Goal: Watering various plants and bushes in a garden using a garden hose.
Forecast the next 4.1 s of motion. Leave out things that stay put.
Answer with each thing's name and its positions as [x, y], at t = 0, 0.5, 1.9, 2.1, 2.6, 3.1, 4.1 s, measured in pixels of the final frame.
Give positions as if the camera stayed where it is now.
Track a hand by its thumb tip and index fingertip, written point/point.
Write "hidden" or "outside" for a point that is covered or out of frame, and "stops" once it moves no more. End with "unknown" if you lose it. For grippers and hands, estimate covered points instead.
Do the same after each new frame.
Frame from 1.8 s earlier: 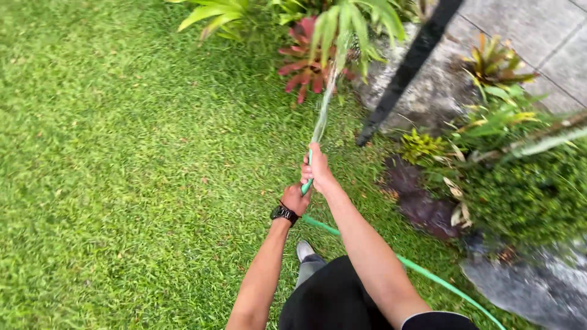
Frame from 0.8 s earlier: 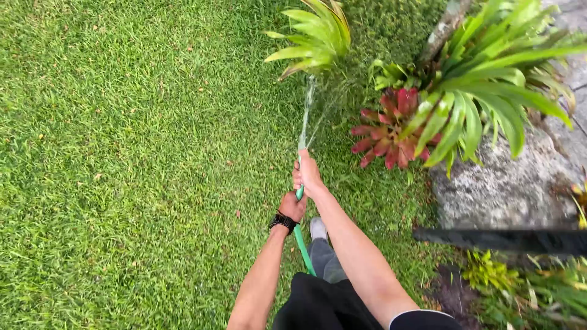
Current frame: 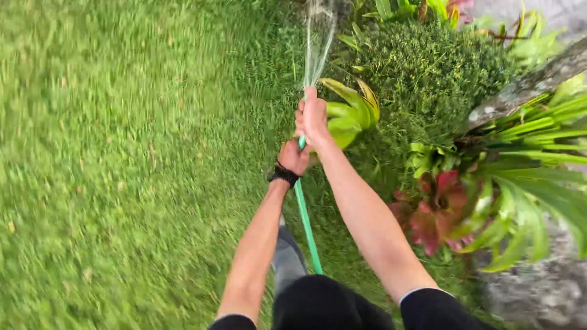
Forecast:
green garden hose: [301, 202] [250, 95] [344, 254] [350, 266] [353, 273] [347, 252] [316, 198]
left hand: [310, 143]/[305, 147] [268, 54]/[263, 59] [368, 218]/[368, 213] [374, 231]/[373, 225] [380, 238]/[377, 228] [374, 217]/[376, 209] [348, 165]/[353, 164]
right hand: [309, 90]/[303, 113] outside [370, 215]/[353, 226] [377, 227]/[360, 237] [384, 230]/[363, 239] [378, 211]/[359, 219] [355, 162]/[337, 169]

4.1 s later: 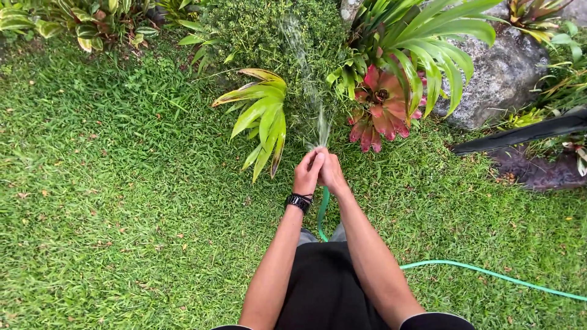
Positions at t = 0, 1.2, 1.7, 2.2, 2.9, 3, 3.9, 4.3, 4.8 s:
green garden hose: [325, 202] [357, 180] [357, 180] [356, 182] [353, 193] [353, 193] [354, 192] [350, 192] [344, 195]
left hand: [320, 156]/[321, 148] [349, 137]/[344, 132] [347, 135]/[344, 131] [347, 134]/[343, 131] [342, 145]/[337, 146] [342, 146]/[337, 145] [337, 148]/[339, 147] [328, 152]/[330, 147] [320, 155]/[320, 149]
right hand: [322, 148]/[314, 165] [351, 129]/[341, 145] [350, 127]/[344, 146] [350, 128]/[346, 147] [344, 141]/[337, 158] [343, 141]/[338, 159] [344, 140]/[349, 158] [334, 144]/[342, 160] [324, 148]/[334, 162]

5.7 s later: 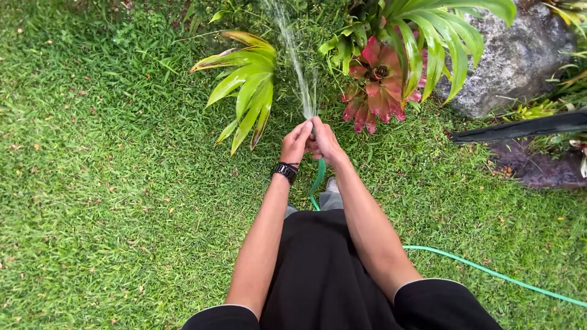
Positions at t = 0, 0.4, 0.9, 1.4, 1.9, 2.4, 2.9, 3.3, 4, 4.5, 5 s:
green garden hose: [321, 171] [328, 170] [326, 170] [322, 169] [297, 172] [295, 177] [296, 178] [304, 171] [298, 175] [274, 191] [274, 199]
left hand: [308, 125]/[313, 122] [319, 123]/[323, 120] [316, 123]/[319, 117] [309, 124]/[313, 118] [271, 129]/[275, 124] [267, 138]/[272, 132] [269, 139]/[275, 136] [282, 128]/[286, 122] [284, 130]/[289, 125] [261, 147]/[270, 140] [265, 157]/[274, 152]
right hand: [313, 119]/[317, 136] [326, 116]/[326, 135] [321, 116]/[325, 135] [313, 116]/[317, 135] [272, 121]/[281, 139] [268, 131]/[278, 147] [270, 132]/[280, 148] [285, 120]/[292, 138] [287, 121]/[288, 142] [264, 140]/[265, 158] [271, 151]/[269, 168]

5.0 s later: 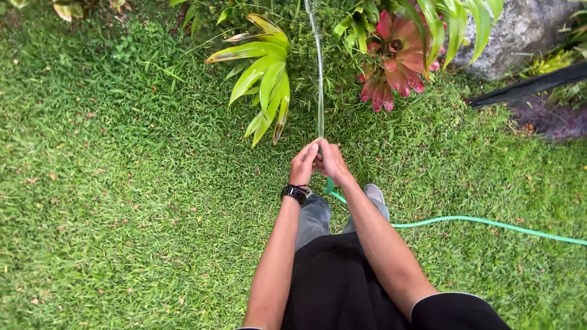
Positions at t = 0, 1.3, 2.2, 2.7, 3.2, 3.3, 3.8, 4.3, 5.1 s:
green garden hose: [330, 187] [384, 256] [333, 258] [274, 226] [237, 210] [224, 193] [202, 117] [194, 113] outside
left hand: [315, 146]/[320, 140] [385, 208]/[386, 200] [321, 215]/[323, 202] [253, 184]/[261, 171] [166, 157]/[176, 143] [171, 150]/[178, 133] [192, 88]/[192, 66] [165, 64]/[165, 69] outside
right hand: [322, 139]/[321, 157] [393, 206]/[388, 224] [331, 210]/[329, 226] [266, 178]/[263, 193] [183, 131]/[183, 150] [170, 117]/[170, 135] [182, 27]/[174, 41] [256, 126]/[261, 137] [52, 43]/[49, 48]

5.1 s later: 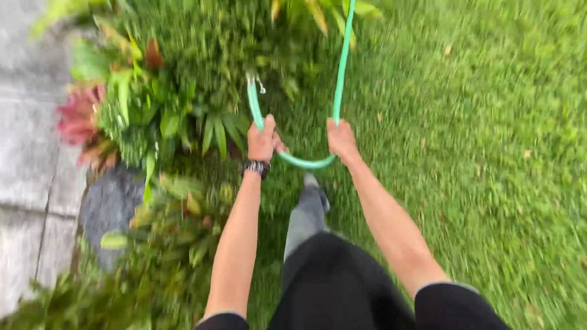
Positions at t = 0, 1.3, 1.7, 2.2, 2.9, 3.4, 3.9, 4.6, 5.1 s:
green garden hose: [316, 164] [237, 78] [259, 17] [278, 61] [276, 88] [271, 80] [270, 72] [267, 65] [269, 65]
left hand: [269, 117]/[270, 126] [221, 92]/[217, 93] [249, 68]/[252, 66] [246, 55]/[241, 52] [244, 121]/[238, 124] [240, 105]/[231, 107] [241, 95]/[232, 99] [242, 90]/[233, 92] [244, 90]/[236, 92]
right hand: [330, 120]/[330, 134] [192, 64]/[192, 83] [217, 6]/[232, 30] [238, 31]/[254, 44] [240, 118]/[263, 124] [238, 104]/[259, 110] [235, 91]/[257, 101] [236, 87]/[245, 95] [238, 86]/[256, 95]

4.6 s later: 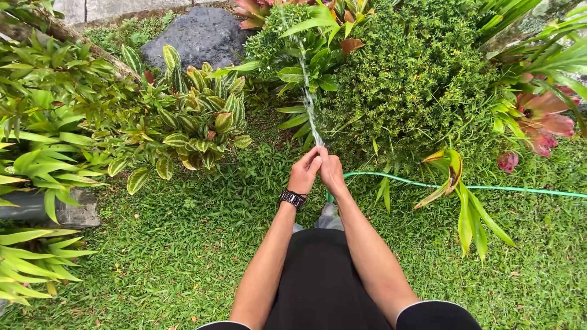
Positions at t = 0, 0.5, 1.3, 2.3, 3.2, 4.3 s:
left hand: [319, 159]/[317, 147] [320, 160]/[319, 149] [320, 152]/[319, 140] [326, 154]/[321, 139] [315, 161]/[309, 148] [310, 166]/[307, 154]
right hand: [321, 151]/[319, 157] [323, 152]/[323, 167] [320, 146]/[319, 149] [327, 144]/[324, 157] [313, 151]/[313, 173] [310, 156]/[304, 170]

